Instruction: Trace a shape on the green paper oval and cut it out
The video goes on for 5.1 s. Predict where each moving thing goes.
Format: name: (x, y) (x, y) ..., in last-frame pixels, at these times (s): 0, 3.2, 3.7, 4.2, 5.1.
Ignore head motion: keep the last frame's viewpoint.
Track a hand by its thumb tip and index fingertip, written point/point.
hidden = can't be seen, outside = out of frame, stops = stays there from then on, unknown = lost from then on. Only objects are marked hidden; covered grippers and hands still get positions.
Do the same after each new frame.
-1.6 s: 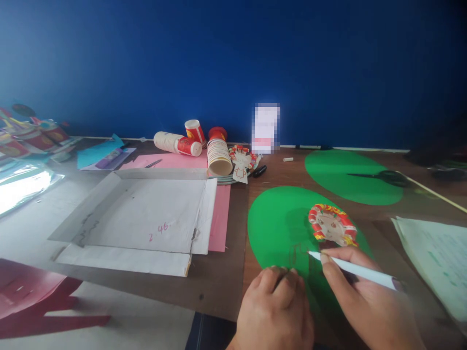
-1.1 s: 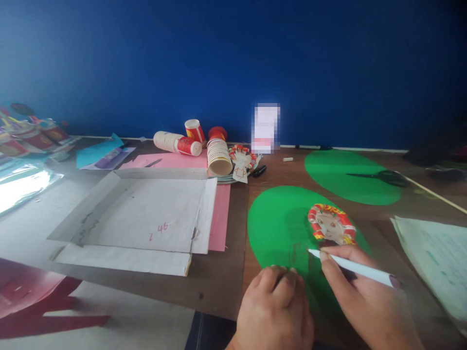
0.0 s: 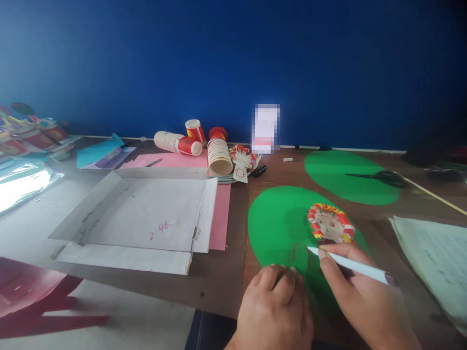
white marker pen: (350, 263) hidden hidden (369, 297) (344, 277)
left hand: (301, 293)/(308, 278) (299, 290)/(309, 279) (296, 287)/(308, 280) (296, 286)/(307, 276) (295, 283)/(305, 277)

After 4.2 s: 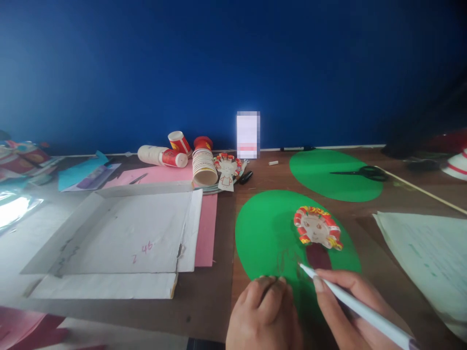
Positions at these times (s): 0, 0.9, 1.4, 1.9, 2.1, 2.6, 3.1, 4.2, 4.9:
white marker pen: (355, 304) (329, 284) (330, 285) (328, 283) (328, 283) (327, 282) (325, 278) stops
right hand: (321, 282)/(319, 282) (303, 266)/(303, 268) stops

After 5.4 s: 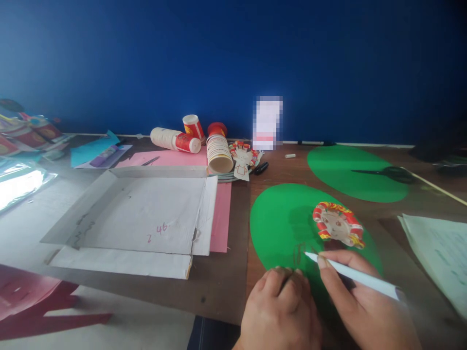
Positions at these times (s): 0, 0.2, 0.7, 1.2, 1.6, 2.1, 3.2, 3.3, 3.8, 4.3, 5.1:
white marker pen: (353, 274) (372, 283) (357, 279) (356, 277) (357, 278) (373, 285) (362, 279) (362, 278) (361, 276) (373, 284) (366, 278)
right hand: (326, 258)/(323, 264) (334, 259)/(330, 263) (328, 260)/(326, 266) (325, 259)/(324, 265) (323, 263)/(326, 266) (336, 263)/(334, 267) (326, 262)/(330, 267) (325, 262)/(330, 268) (326, 261)/(329, 266) (337, 260)/(336, 266) (333, 260)/(334, 267)

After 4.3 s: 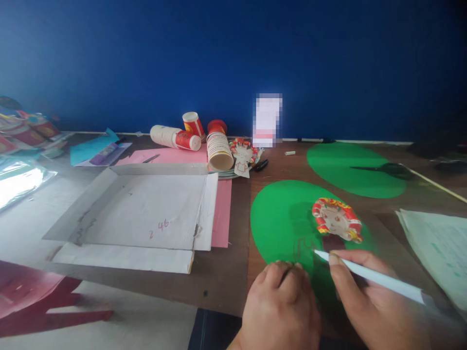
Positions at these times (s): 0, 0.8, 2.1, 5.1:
left hand: (309, 288)/(315, 274) (309, 289)/(314, 273) (309, 291)/(314, 275) (283, 298)/(307, 300)

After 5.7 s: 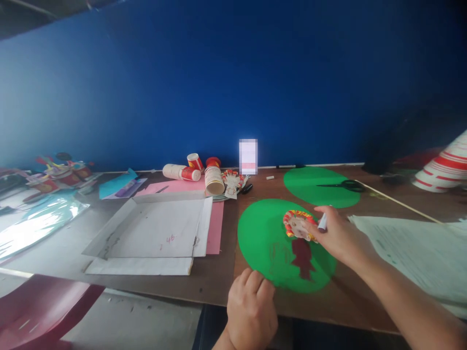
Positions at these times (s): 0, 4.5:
white marker pen: (323, 223) (385, 222)
left hand: (261, 285)/(272, 299) (258, 294)/(267, 293)

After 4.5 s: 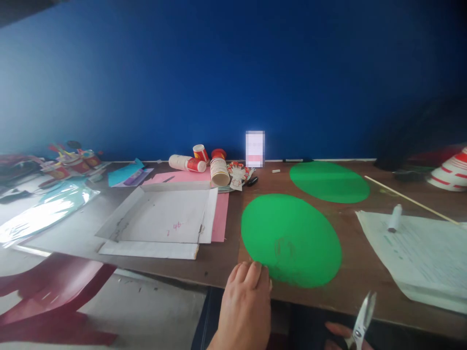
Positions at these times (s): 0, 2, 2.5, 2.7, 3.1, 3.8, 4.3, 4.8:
green paper oval: (291, 240) (269, 275) (267, 277) (267, 275) (265, 284) (269, 288) (274, 289) (276, 288)
left hand: (260, 281)/(270, 281) (219, 265)/(201, 252) outside/(300, 342) (305, 324)/(301, 330) (302, 349)/outside (297, 343)/(292, 337) outside/(308, 346) (313, 348)/(310, 343)

